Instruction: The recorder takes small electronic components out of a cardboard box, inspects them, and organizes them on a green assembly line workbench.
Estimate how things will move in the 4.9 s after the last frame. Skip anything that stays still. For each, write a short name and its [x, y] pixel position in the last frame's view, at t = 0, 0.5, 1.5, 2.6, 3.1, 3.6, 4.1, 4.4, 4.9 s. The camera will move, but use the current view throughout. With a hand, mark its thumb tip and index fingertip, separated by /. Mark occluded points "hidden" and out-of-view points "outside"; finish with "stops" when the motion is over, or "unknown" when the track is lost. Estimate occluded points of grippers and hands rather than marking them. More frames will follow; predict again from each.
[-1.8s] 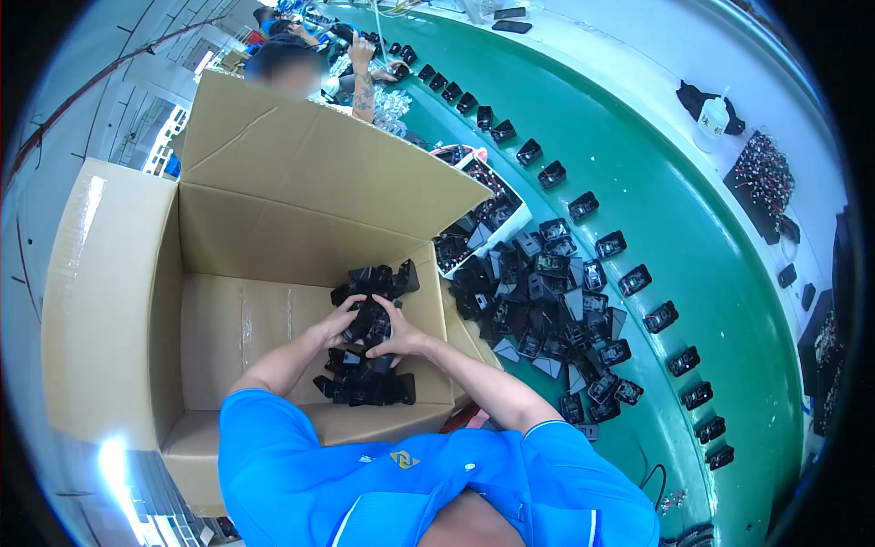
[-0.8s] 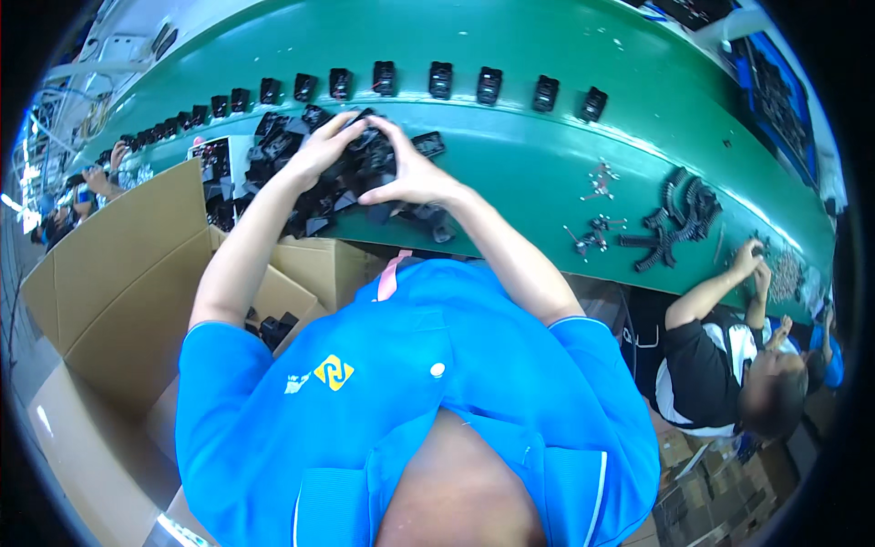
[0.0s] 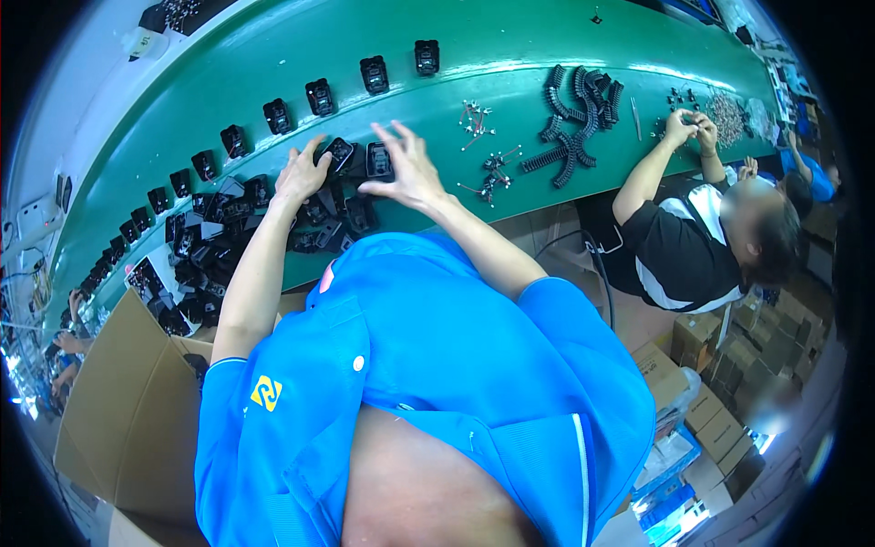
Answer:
bunch of black plastic housings: [229, 375] [229, 375] [229, 375] [236, 386] [228, 377] [277, 210] [310, 182] [312, 188] [319, 178]
black plastic housing: hidden hidden hidden hidden hidden hidden hidden [345, 186] [406, 120]
left hand: [325, 157]/[316, 138] [309, 164]/[294, 142] [201, 411]/[199, 414] [214, 389]/[218, 375] [213, 381]/[210, 366] [257, 218]/[257, 200] [296, 184]/[289, 169] [287, 195]/[279, 178] [284, 193]/[262, 175]
right hand: [367, 195]/[374, 132] [472, 170]/[487, 145] [247, 357]/[234, 356] [246, 390]/[204, 381] [242, 385]/[195, 371] [278, 254]/[252, 188] [316, 209]/[315, 154] [334, 204]/[334, 161] [385, 132]/[404, 111]

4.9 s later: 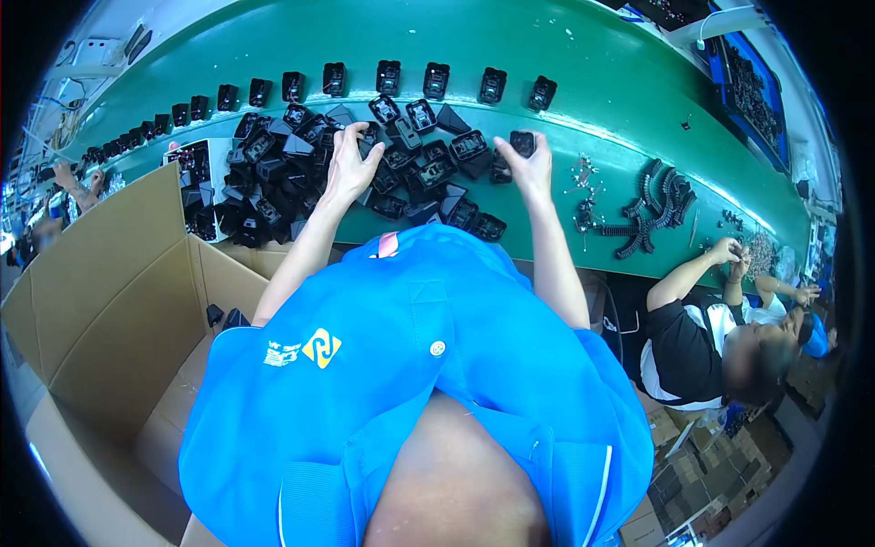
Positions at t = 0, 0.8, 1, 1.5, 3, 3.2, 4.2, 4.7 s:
bunch of black plastic housings: [243, 345] [243, 345] [243, 345] [243, 345] [251, 336] [250, 333] [245, 216] [514, 162]
left hand: [377, 150]/[364, 122] [399, 122]/[392, 107] [400, 128]/[388, 122] [248, 154]/[245, 144] [242, 333]/[272, 326] [243, 327]/[265, 320] [228, 185]/[250, 189] [524, 122]/[528, 142]
right hand: [500, 144]/[520, 134] [434, 118]/[430, 99] [431, 130]/[427, 118] [437, 131]/[430, 110] [304, 355]/[262, 313] [296, 350]/[250, 307] [266, 256]/[254, 170] [493, 203]/[537, 132]

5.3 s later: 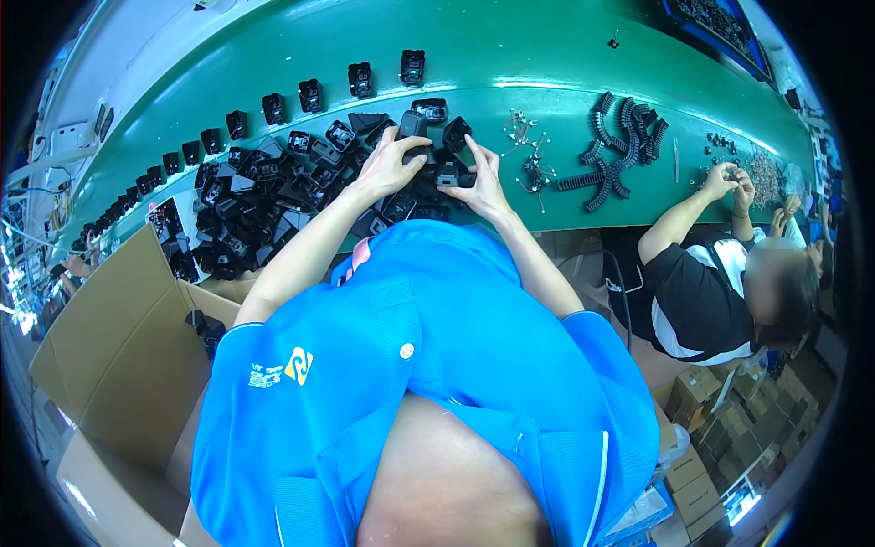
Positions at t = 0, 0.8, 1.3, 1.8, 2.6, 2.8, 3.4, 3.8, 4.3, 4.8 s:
bunch of black plastic housings: [208, 331] [208, 331] [208, 331] [218, 335] [220, 338] [205, 333] [317, 165] [381, 151] [423, 152] [418, 157]
left hand: [421, 159]/[425, 142] [326, 135]/[327, 117] [183, 318]/[180, 314] [226, 344]/[233, 327] [205, 335]/[216, 318] [192, 329]/[203, 314] [277, 142]/[287, 132] [363, 126]/[354, 116] [401, 142]/[381, 121] [384, 168]/[378, 143]
right hand: [441, 190]/[468, 138] [463, 183]/[488, 148] [381, 182]/[367, 163] [240, 326]/[207, 298] [234, 347]/[216, 333] [219, 335]/[197, 320] [329, 178]/[317, 137] [389, 176]/[388, 130] [453, 162]/[461, 118] [485, 173]/[509, 146]

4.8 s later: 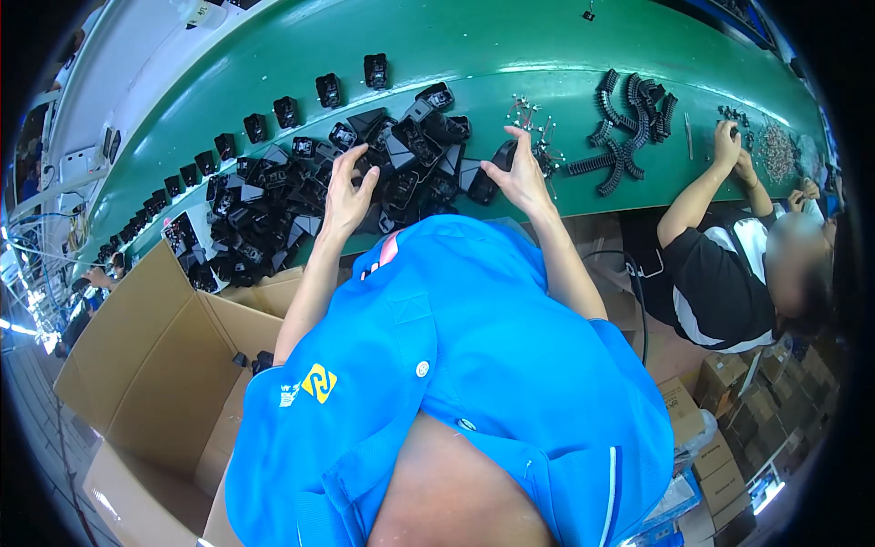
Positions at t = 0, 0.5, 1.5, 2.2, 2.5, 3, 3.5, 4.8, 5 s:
black plastic housing: hidden [429, 163] [401, 131] [432, 111] [429, 94] [454, 107] [468, 122] [404, 70] [395, 68]
small black wired component: [588, 15] [588, 15] [573, 22] [542, 8] [420, 82] hidden hidden hidden hidden
black plastic housing: hidden hidden hidden hidden hidden hidden hidden [369, 111] [350, 112]
left hand: [375, 172]/[367, 148] [424, 141]/[433, 135] [409, 105]/[416, 92] [409, 93]/[426, 73] [402, 86]/[409, 62] [439, 124]/[427, 81] [433, 150]/[428, 109] [366, 125]/[360, 120] [351, 119]/[348, 121]
right hand: [486, 165]/[509, 133] [444, 164]/[426, 138] [572, 29]/[574, 27] [546, 19]/[546, 17] [435, 103]/[435, 96] [450, 137]/[451, 128] [441, 153]/[447, 137] [407, 77]/[405, 50] [501, 106]/[509, 86]

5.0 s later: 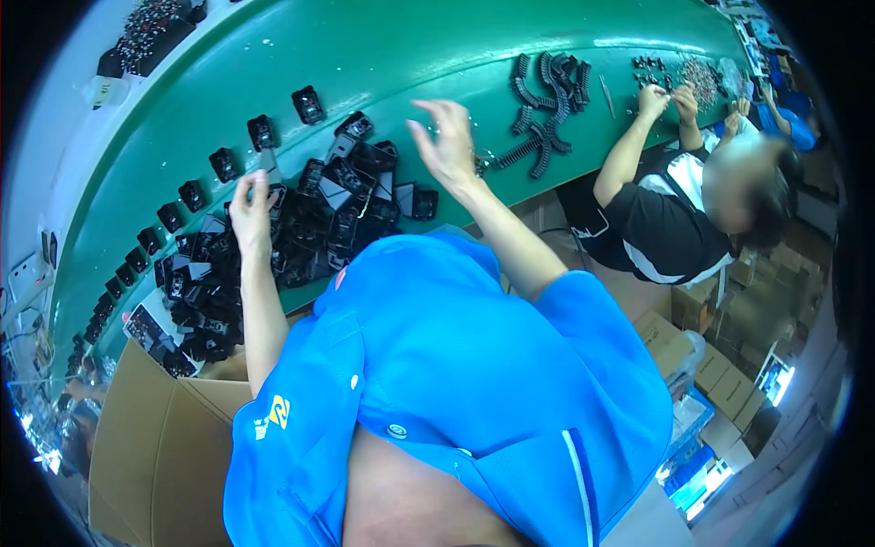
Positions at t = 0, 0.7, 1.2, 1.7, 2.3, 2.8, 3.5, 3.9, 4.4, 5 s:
black plastic housing: [268, 171] [311, 197] [345, 192] [370, 201] [379, 193] [383, 194] [377, 200] [398, 206] [402, 187] [331, 91]
small black wired component: hidden [479, 181] [472, 173] [428, 176] [383, 184] [372, 192] [378, 198] hidden hidden hidden
left hand: [272, 179]/[269, 180] [283, 197]/[289, 179] [307, 189]/[317, 171] [331, 173]/[363, 156] [344, 173]/[362, 147] [346, 178]/[361, 151] [351, 181]/[363, 159] [404, 203]/[385, 168] [405, 206]/[387, 161] [276, 182]/[272, 164]
right hand: [414, 125]/[417, 104] [473, 184]/[484, 176] [470, 180]/[482, 184] [427, 184]/[435, 170] [386, 198]/[385, 184] [377, 202]/[379, 196] [387, 207]/[384, 199] [403, 205]/[403, 197] [400, 205]/[408, 191] [342, 104]/[335, 88]

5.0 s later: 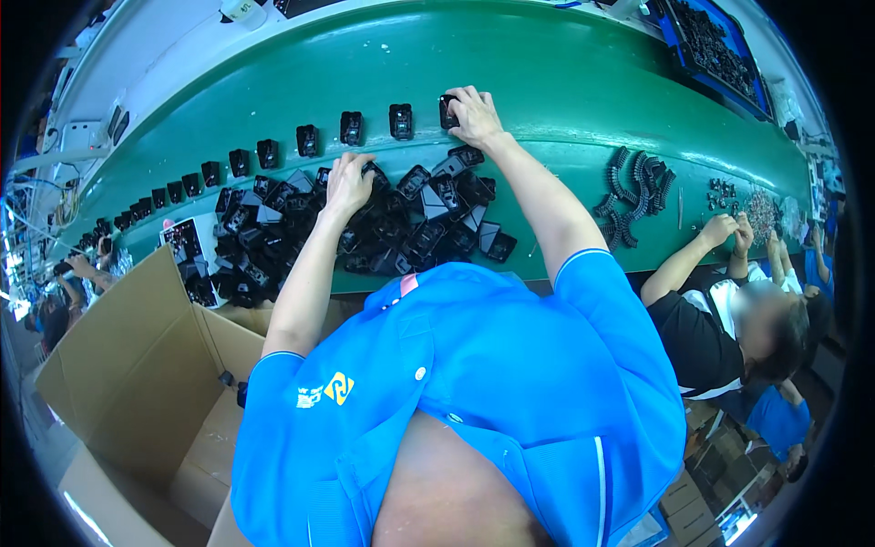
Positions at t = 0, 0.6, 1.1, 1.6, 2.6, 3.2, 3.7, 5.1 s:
black plastic housing: [372, 175] [373, 175] [406, 176] [439, 194] [495, 202] [520, 205] [516, 181] [473, 117]
small black wired component: hidden hidden [540, 234] [535, 236] [501, 214] hidden hidden hidden
left hand: [369, 170]/[371, 153] [371, 169]/[374, 162] [403, 178]/[409, 163] [436, 197]/[447, 184] [483, 195]/[495, 174] [520, 221]/[515, 181] [498, 192]/[497, 168] [400, 169]/[399, 155]
right hand: [452, 128]/[451, 111] [560, 180]/[564, 175] [540, 241]/[543, 228] [532, 242]/[536, 232] [500, 223]/[503, 217] [517, 222]/[522, 215] [500, 211]/[507, 197] [586, 222]/[589, 218]

